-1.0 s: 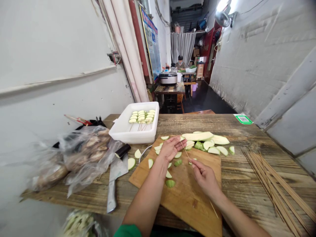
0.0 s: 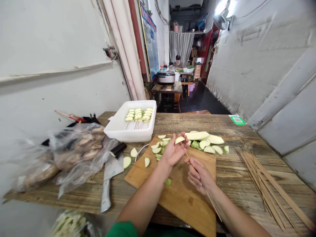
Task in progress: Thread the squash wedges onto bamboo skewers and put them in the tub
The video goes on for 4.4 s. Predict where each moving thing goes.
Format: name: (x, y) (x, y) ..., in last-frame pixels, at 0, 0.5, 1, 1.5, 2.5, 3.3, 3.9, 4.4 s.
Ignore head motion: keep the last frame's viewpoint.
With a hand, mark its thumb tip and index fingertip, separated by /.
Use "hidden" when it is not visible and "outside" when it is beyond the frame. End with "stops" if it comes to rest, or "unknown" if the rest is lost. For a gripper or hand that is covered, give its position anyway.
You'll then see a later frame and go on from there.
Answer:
bamboo skewer: (200, 180) (198, 184) (197, 185) (197, 184) (193, 174) (198, 164) (198, 164) (189, 178)
pale green squash wedge: (180, 140) (182, 141) (183, 143) (187, 146) (183, 143) (197, 150) (197, 151) (181, 162)
pale green squash wedge: hidden hidden hidden hidden hidden hidden (172, 144) (168, 137)
left hand: (176, 134)/(184, 133) (180, 137)/(186, 138) (181, 138)/(187, 140) (184, 140)/(191, 143) (181, 138)/(184, 140) (179, 145)/(183, 142) (177, 148)/(180, 141) (167, 134)/(171, 135)
right hand: (191, 159)/(186, 161) (188, 161)/(182, 160) (188, 161)/(183, 160) (189, 160)/(183, 159) (186, 161)/(183, 164) (196, 153)/(192, 156) (197, 155)/(192, 158) (183, 167)/(178, 171)

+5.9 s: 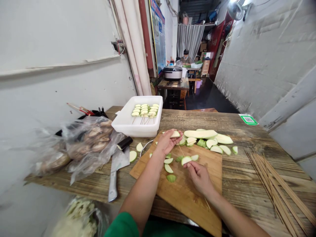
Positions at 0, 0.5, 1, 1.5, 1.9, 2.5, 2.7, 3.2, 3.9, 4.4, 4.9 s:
pale green squash wedge: (175, 134) (175, 133) (175, 134) (176, 133) (176, 134) (179, 135) (180, 135) (181, 137) (182, 138) (184, 139) (188, 141)
left hand: (175, 130)/(176, 130) (173, 130)/(176, 129) (174, 130)/(176, 130) (174, 130)/(176, 130) (174, 130)/(177, 130) (176, 130)/(178, 132) (177, 131)/(180, 132) (179, 133)/(182, 133) (181, 134)/(183, 134) (182, 134)/(184, 135) (186, 137)/(189, 138)

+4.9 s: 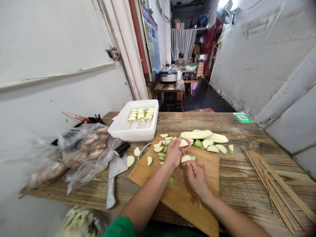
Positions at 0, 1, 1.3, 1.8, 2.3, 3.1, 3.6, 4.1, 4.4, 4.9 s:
bamboo skewer: (191, 174) (205, 161) (206, 159) (206, 161) (202, 163) (191, 172) stops
pale green squash wedge: (186, 158) (206, 147) (207, 146) (207, 147) (202, 148) (185, 159) stops
pale green squash wedge: (184, 143) (206, 141) (208, 140) (207, 142) (202, 142) (182, 153) stops
pale green squash wedge: hidden hidden hidden (189, 143) (183, 138) (174, 134) stops
left hand: (181, 138)/(184, 140) (175, 136)/(175, 132) (184, 140)/(184, 138) (190, 146)/(189, 143) (186, 142)/(185, 136) (172, 132)/(172, 132) stops
right hand: (187, 163)/(183, 167) (205, 151)/(199, 152) (207, 149)/(201, 151) (208, 151)/(201, 152) (201, 153)/(195, 155) (187, 164)/(183, 167) stops

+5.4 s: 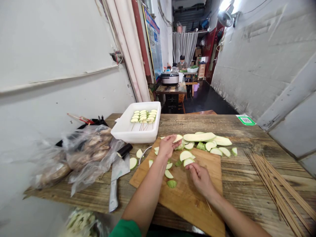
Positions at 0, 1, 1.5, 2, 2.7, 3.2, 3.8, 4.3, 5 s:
bamboo skewer: (195, 176) (196, 177) (197, 174) (195, 175) (196, 174) (215, 161) (208, 165) (195, 173) (193, 175)
pale green squash wedge: (189, 162) (190, 161) (192, 158) (188, 161) (191, 159) (214, 147) (205, 150) (189, 162) (187, 164)
pale green squash wedge: (186, 155) (188, 155) (190, 152) (186, 153) (188, 152) (214, 141) (204, 144) (186, 156) (183, 158)
pale green squash wedge: (178, 138) (182, 140) (186, 141) (180, 143) (185, 145) (214, 134) (203, 137) (181, 149) (179, 151)
pale green squash wedge: hidden hidden hidden hidden hidden hidden (188, 146) (173, 137) (172, 139)
left hand: (177, 135)/(176, 136) (182, 138)/(182, 139) (180, 135)/(185, 137) (173, 134)/(185, 136) (177, 135)/(190, 140) (190, 156)/(186, 156) (191, 148)/(190, 148) (173, 135)/(175, 134) (171, 136)/(173, 135)
right hand: (190, 166)/(186, 170) (191, 165)/(187, 169) (193, 163)/(189, 166) (189, 164)/(187, 170) (191, 164)/(188, 168) (215, 150)/(209, 152) (206, 155)/(201, 157) (191, 167)/(187, 171) (188, 169)/(185, 173)

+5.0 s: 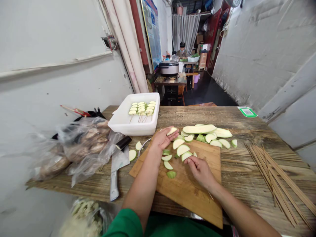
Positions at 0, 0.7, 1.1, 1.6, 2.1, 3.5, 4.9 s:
bamboo skewer: (193, 167) (193, 166) (193, 166) (193, 167) (194, 167) (195, 168) (187, 145)
pale green squash wedge: (187, 156) (187, 155) (187, 155) (187, 155) (187, 154) (189, 154) (182, 137)
pale green squash wedge: (183, 150) (183, 149) (183, 149) (183, 149) (184, 149) (186, 148) (179, 131)
pale green squash wedge: (178, 144) (179, 143) (179, 143) (179, 143) (180, 142) (182, 141) (176, 125)
pale green squash wedge: (172, 131) (172, 131) (172, 132) (174, 132) (175, 132) (181, 134) (173, 119)
left hand: (171, 128)/(173, 127) (172, 128)/(174, 128) (172, 128)/(174, 128) (173, 128)/(175, 128) (175, 129)/(177, 129) (182, 132)/(184, 132) (177, 126)/(179, 124)
right hand: (188, 160)/(185, 165) (189, 159)/(185, 164) (189, 160)/(185, 164) (189, 159)/(185, 164) (188, 158)/(186, 163) (190, 158)/(187, 163) (192, 156)/(190, 152)

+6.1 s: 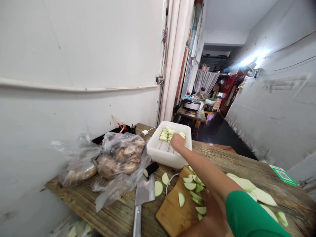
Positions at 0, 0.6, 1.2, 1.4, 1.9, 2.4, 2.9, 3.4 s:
bamboo skewer: hidden hidden hidden hidden outside (272, 217) outside outside
pale green squash wedge: hidden hidden hidden hidden hidden (239, 191) (230, 181) (221, 178)
right hand: (171, 139)/(173, 139) (193, 138)/(191, 140) outside outside outside (271, 213)/(263, 205) (260, 222)/(247, 209) (247, 226)/(236, 213)

